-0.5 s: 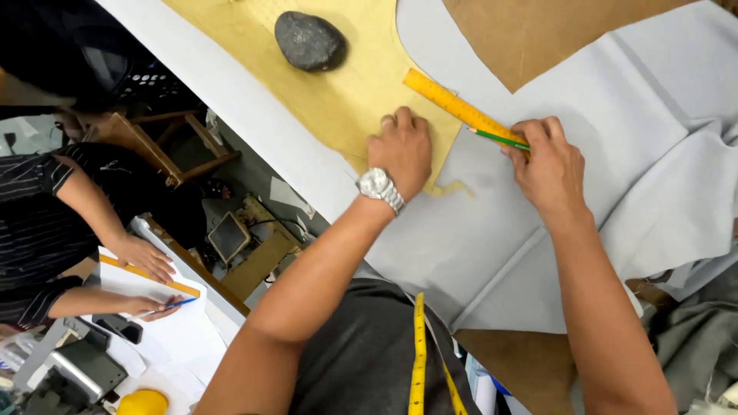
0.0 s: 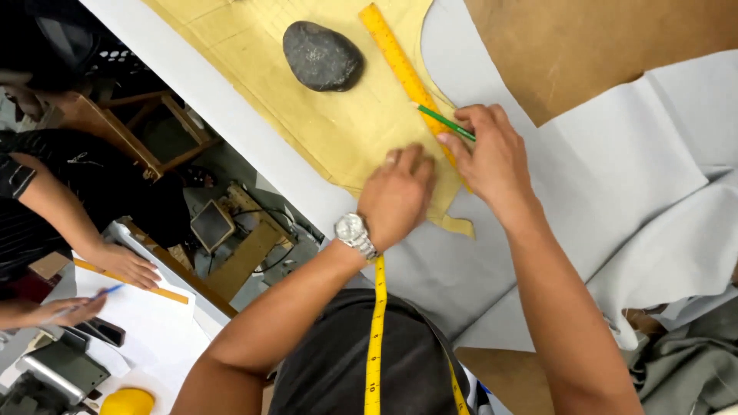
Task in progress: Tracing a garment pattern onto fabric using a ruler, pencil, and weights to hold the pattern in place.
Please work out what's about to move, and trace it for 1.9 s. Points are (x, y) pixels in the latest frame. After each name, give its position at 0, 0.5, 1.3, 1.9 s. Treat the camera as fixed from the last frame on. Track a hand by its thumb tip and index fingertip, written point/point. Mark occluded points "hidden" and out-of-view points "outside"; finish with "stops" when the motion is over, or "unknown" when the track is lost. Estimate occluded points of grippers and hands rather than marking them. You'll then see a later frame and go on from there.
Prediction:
yellow ruler: (421, 99) (426, 98) (427, 99) (418, 83)
green pencil: (449, 123) (480, 109) (446, 53) (449, 55)
left hand: (432, 180)/(429, 155) (444, 125)/(410, 66) (447, 130)/(411, 71) (430, 102)/(403, 39)
right hand: (450, 139)/(460, 121) (487, 117)/(488, 101) (434, 47)/(444, 61) (434, 47)/(440, 60)

